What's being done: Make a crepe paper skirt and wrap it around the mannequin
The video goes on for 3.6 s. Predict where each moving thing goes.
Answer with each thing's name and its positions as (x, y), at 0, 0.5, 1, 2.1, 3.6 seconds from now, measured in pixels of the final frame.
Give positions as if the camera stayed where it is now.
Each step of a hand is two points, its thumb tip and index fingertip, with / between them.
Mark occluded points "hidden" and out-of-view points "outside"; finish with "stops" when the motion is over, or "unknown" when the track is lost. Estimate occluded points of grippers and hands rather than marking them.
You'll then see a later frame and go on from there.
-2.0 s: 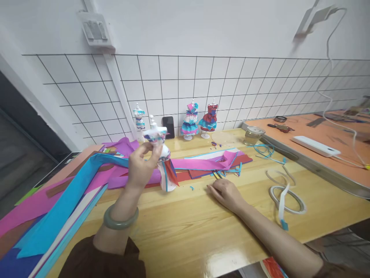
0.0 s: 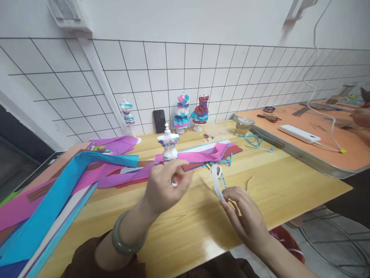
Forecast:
roll of white double-sided tape: (217, 182) (202, 177) (204, 171) (225, 162) (205, 180)
white tape strip with blue paper scrap: (224, 186) (225, 187) hidden (229, 207) (212, 226)
left hand: (188, 174)/(187, 164) (197, 173)/(196, 160) (200, 173)/(199, 160) (216, 194)/(213, 171) (218, 198)/(217, 201)
right hand: (224, 203)/(221, 200) (234, 177)/(232, 176) unknown

